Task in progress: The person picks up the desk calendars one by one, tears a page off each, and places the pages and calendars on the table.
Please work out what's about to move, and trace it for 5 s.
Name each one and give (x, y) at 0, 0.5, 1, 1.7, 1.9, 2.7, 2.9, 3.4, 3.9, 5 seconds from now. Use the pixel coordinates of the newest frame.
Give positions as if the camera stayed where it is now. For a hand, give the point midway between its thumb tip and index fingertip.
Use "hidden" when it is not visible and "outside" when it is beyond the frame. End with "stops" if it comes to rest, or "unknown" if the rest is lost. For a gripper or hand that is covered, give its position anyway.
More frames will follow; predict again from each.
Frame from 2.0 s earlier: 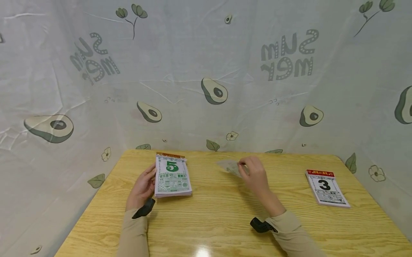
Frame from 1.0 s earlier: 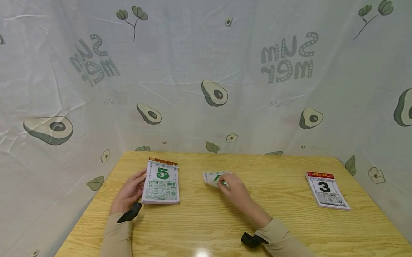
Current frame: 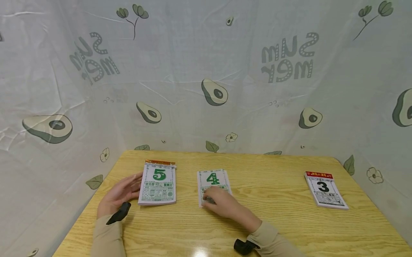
green-print tear-off calendar: (158, 183) (155, 183) (150, 182) (147, 183) (145, 184) stops
calendar page with green 4: (214, 187) (205, 188) (195, 187) (186, 188) (185, 188) stops
left hand: (145, 175) (136, 173) (131, 173) (126, 173) (124, 173) (112, 170) (110, 166) (113, 158) (125, 151) (196, 162)
right hand: (206, 201) (197, 203) (187, 202) (178, 204) unknown

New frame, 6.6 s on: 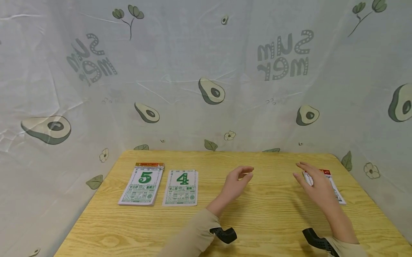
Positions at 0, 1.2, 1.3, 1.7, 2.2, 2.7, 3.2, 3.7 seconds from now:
left hand: (257, 171) (292, 172) (293, 173) (299, 177) (305, 178) (310, 178) stops
right hand: (299, 168) (352, 173) (353, 174) (352, 178) (346, 181) (345, 183) (347, 190) (343, 190)

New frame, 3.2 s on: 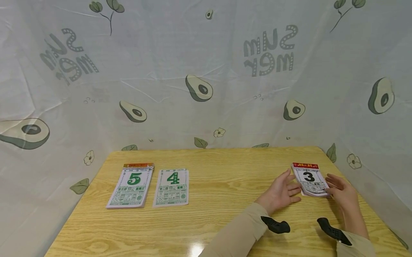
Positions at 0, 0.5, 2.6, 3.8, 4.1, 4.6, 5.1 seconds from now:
black-print tear-off calendar with red header: (311, 180) (311, 180) (308, 172) (292, 163) (285, 163) (273, 163) (261, 164)
left hand: (298, 172) (297, 173) (294, 169) (276, 162) (269, 160) (257, 161) (247, 161)
right hand: (332, 181) (328, 181) (325, 169) (310, 160) (303, 160) (290, 161) (279, 164)

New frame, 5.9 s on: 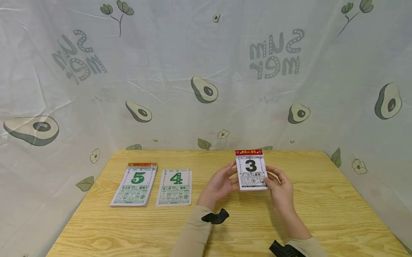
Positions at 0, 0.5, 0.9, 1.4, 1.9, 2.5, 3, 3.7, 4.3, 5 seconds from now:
black-print tear-off calendar with red header: (252, 170) (246, 171) (243, 171) (242, 169) (241, 169) (239, 169) (240, 168) stops
left hand: (240, 162) (236, 162) stops
right hand: (269, 173) (262, 175) (260, 175) (258, 173) (257, 172) (244, 175) (236, 183) (237, 186) (239, 183) (241, 181)

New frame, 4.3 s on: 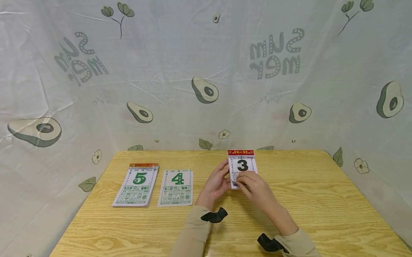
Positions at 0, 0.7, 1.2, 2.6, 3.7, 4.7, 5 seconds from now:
black-print tear-off calendar with red header: (243, 169) (243, 170) (245, 171) (251, 178) (254, 182) stops
calendar page with black 3: (243, 171) (244, 170) (245, 169) (258, 171) (264, 172) (267, 170) (267, 171)
left hand: (234, 162) (235, 162) (237, 163) (243, 168) (247, 170) stops
right hand: (240, 183) (242, 181) (249, 173) (271, 163) (279, 161) (285, 160) (285, 160)

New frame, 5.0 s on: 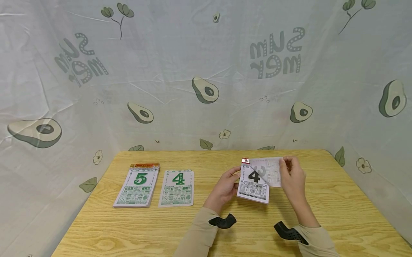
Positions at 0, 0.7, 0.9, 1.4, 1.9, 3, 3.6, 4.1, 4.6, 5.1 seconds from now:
black-print tear-off calendar with red header: (254, 181) (254, 180) (252, 179) (245, 176) (246, 176) (242, 173) (236, 172) (229, 173) (227, 174) (223, 178)
calendar page with black 3: (268, 171) (269, 170) (267, 170) (276, 164) (277, 163) (285, 162) (285, 162) (282, 164) (282, 168) (274, 170)
left hand: (246, 170) (246, 169) (245, 169) (238, 167) (238, 167) (234, 165) (227, 164) (220, 165) (218, 166) (214, 170)
right hand: (286, 160) (288, 160) (287, 160) (297, 158) (299, 157) (306, 156) (306, 157) (303, 158) (297, 160) (289, 163)

